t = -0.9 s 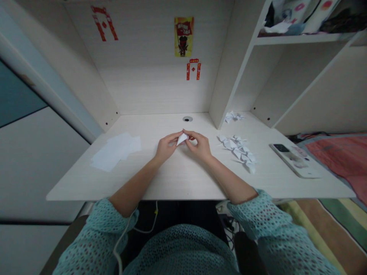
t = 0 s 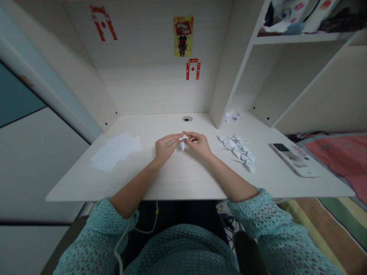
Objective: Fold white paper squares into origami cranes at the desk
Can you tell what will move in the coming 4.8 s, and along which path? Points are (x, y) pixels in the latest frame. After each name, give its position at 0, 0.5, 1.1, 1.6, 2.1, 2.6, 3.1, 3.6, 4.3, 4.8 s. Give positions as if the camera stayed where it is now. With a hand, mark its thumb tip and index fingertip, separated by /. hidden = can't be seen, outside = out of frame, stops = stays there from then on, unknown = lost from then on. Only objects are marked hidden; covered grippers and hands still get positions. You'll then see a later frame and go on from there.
left hand: (181, 140)/(184, 136) (180, 139)/(182, 136) (180, 139)/(182, 137) (182, 142)/(183, 135) (179, 141)/(184, 139) (181, 140)/(179, 129) (184, 140)/(186, 141) (182, 140)/(184, 139) stops

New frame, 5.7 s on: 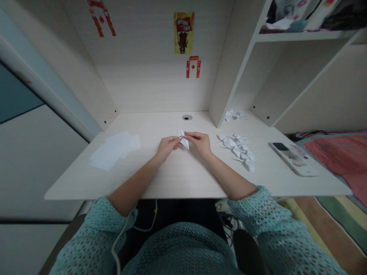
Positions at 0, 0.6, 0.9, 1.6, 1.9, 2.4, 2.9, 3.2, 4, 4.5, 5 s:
partly folded white paper crane: (183, 140) (181, 140) (180, 138) (177, 137) (178, 138) (178, 138) (177, 138) (176, 139) (174, 140) (179, 134) (178, 135)
left hand: (182, 138)/(183, 140) (180, 136)/(181, 140) (179, 135)/(179, 137) (176, 134)/(177, 135) (176, 134)/(178, 136) (178, 134)/(178, 137) (176, 133)/(176, 134) (173, 132)/(175, 132) (166, 129)/(173, 132) (179, 135)/(180, 139) (178, 135)/(179, 139)
right hand: (184, 136)/(185, 134) (183, 139)/(180, 135) (184, 137)/(181, 134) (180, 142)/(179, 143) (179, 144)/(179, 145) (180, 144)/(180, 146) (180, 144)/(180, 146) (180, 144)/(180, 146) (179, 146)/(179, 147) (180, 143)/(179, 143) (179, 144)/(179, 147)

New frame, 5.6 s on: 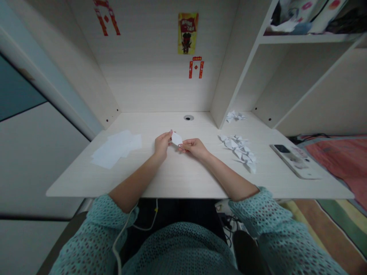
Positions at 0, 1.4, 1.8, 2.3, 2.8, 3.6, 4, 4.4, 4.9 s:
left hand: (173, 131)/(175, 133) (178, 132)/(180, 135) (182, 135)/(182, 136) (179, 134)/(180, 136) (181, 136)/(181, 136) (179, 135)/(179, 136) stops
right hand: (178, 146)/(179, 147) (182, 142)/(181, 134) (182, 143)/(183, 133) (187, 137)/(187, 130) (186, 137)/(184, 133) (183, 141)/(184, 132) (185, 139)/(187, 140) (185, 141)/(185, 144) (184, 140)/(185, 142)

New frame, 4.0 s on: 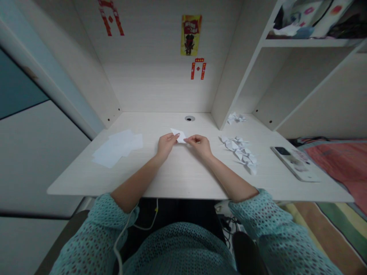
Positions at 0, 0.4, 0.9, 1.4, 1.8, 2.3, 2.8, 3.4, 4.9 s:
left hand: (180, 135)/(180, 138) (179, 133)/(180, 131) (180, 132)/(181, 128) (176, 131)/(179, 128) (176, 132)/(180, 130) (181, 135)/(184, 133) (183, 136)/(187, 133) (178, 134)/(182, 135) (183, 135)/(181, 130)
right hand: (186, 140)/(188, 140) (186, 141)/(186, 144) (185, 140)/(185, 143) (185, 140)/(186, 144) (185, 141)/(186, 139) (191, 141)/(187, 133) (191, 141)/(186, 136) (188, 139)/(186, 136) (190, 137)/(190, 138)

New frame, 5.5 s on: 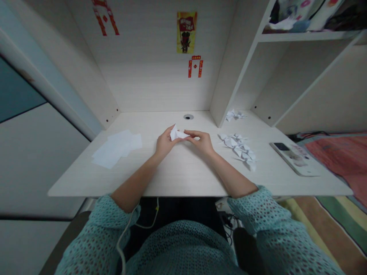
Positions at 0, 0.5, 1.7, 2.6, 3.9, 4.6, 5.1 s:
left hand: (182, 139)/(176, 125) (181, 141)/(176, 127) (182, 138)/(177, 129) (180, 138)/(177, 128) (186, 145)/(184, 130) (185, 140)/(180, 123) (182, 137)/(183, 130)

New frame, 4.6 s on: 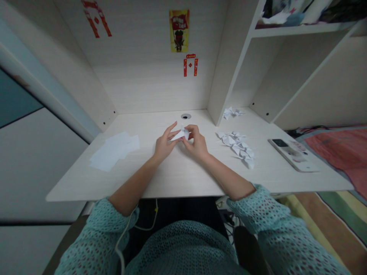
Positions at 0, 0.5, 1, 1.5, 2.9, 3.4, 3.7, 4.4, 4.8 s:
left hand: (182, 140)/(177, 124) (179, 137)/(179, 130) (179, 139)/(181, 133) (179, 139)/(183, 135) (183, 140)/(185, 140) stops
right hand: (183, 139)/(184, 128) (181, 138)/(179, 131) (182, 136)/(182, 132) (183, 137)/(183, 132) (186, 133)/(187, 128) (184, 136)/(185, 130) (182, 138)/(180, 130) (181, 139)/(178, 132) (183, 136)/(178, 136)

